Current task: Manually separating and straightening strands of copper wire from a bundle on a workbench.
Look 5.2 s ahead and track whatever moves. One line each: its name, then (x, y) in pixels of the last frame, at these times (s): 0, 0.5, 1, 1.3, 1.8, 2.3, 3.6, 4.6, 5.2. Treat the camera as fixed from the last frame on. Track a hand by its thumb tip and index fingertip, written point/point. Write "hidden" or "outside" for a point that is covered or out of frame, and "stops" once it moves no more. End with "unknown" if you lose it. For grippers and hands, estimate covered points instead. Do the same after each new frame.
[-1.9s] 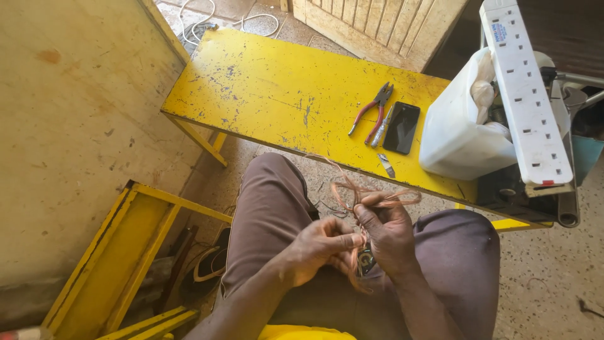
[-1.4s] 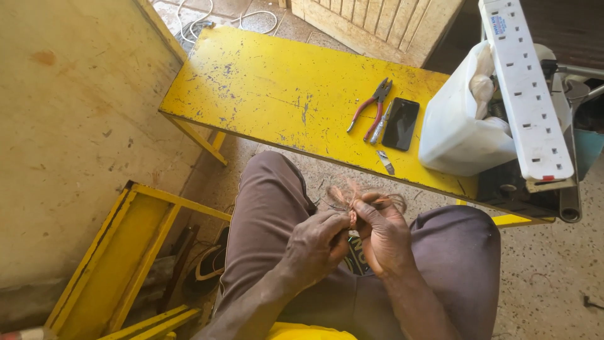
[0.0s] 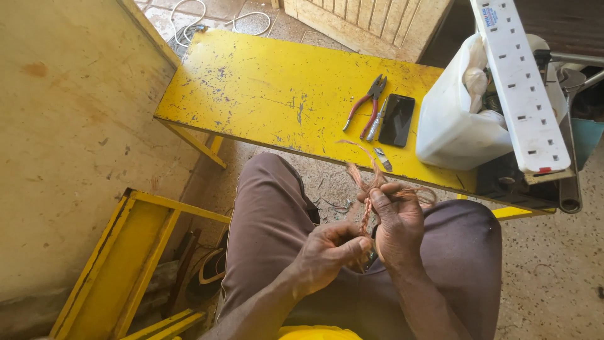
bundle of copper wire strands: (366, 215) (352, 205) (338, 195) (321, 186) (346, 197) (356, 202) (338, 183) (348, 182) (343, 194)
left hand: (368, 243)/(369, 245) (345, 192)/(357, 193) (336, 192)/(338, 193) (310, 178)/(313, 180) (347, 205)/(350, 205) (358, 219)/(354, 219) (337, 197)/(335, 192) (344, 199)/(345, 188) (343, 204)/(343, 204)
right hand: (375, 193)/(384, 191) (358, 197)/(365, 195) (340, 204)/(346, 198) (377, 195)/(367, 186) (380, 164)/(367, 167) (375, 154)/(366, 158) (365, 185)/(348, 188) (357, 183)/(343, 186) (357, 193)/(347, 199)

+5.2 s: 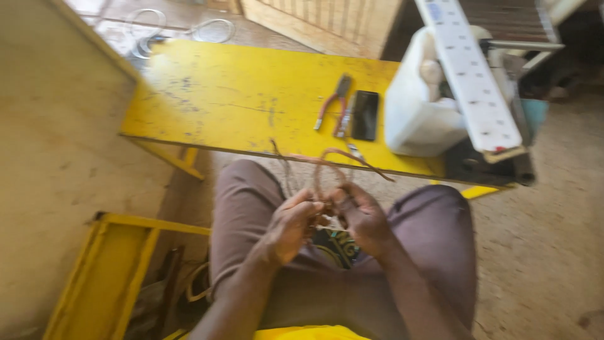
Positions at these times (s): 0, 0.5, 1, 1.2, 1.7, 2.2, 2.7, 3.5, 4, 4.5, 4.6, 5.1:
bundle of copper wire strands: (323, 194) (326, 191) (325, 191) (326, 193) (327, 192) (306, 189) (327, 201) (321, 196) (309, 186) (325, 194) (325, 196) (327, 199)
left hand: (324, 203)/(324, 203) (319, 198)/(319, 195) (322, 197)/(325, 195) (321, 195)/(323, 195) (328, 202)/(329, 195) (305, 188)/(304, 185) (337, 208)/(340, 210) (323, 199)/(326, 201) (315, 190)/(309, 196) (330, 198)/(329, 199) (335, 199)/(334, 199) (328, 201)/(331, 194)
right hand: (336, 191)/(327, 197) (339, 188)/(327, 196) (339, 186)/(326, 195) (349, 180)/(335, 188) (350, 182)/(337, 189) (346, 186)/(329, 184) (339, 184)/(339, 188) (358, 185)/(338, 195) (437, 167)/(426, 167) (333, 197)/(327, 191) (331, 197)/(327, 191) (336, 193)/(336, 194)

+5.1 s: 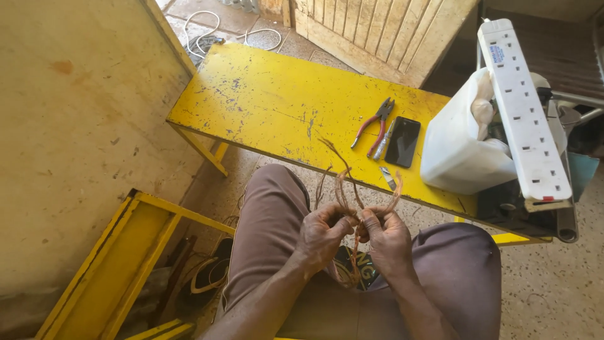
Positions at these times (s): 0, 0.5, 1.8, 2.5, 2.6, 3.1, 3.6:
bundle of copper wire strands: (355, 217) (362, 221) (369, 218) (406, 199) (411, 193) (463, 150) (370, 193)
left hand: (356, 219)/(361, 212) (362, 229)/(348, 212) (326, 167)/(345, 160) (388, 294)/(402, 245) (368, 278)/(393, 245) (352, 261)/(355, 257) (363, 208)/(371, 208)
right hand: (365, 212)/(364, 213) (364, 226)/(358, 226) (375, 217)/(371, 221) (410, 197)/(404, 195) (417, 194)/(411, 193) (462, 139)/(455, 152) (378, 195)/(375, 197)

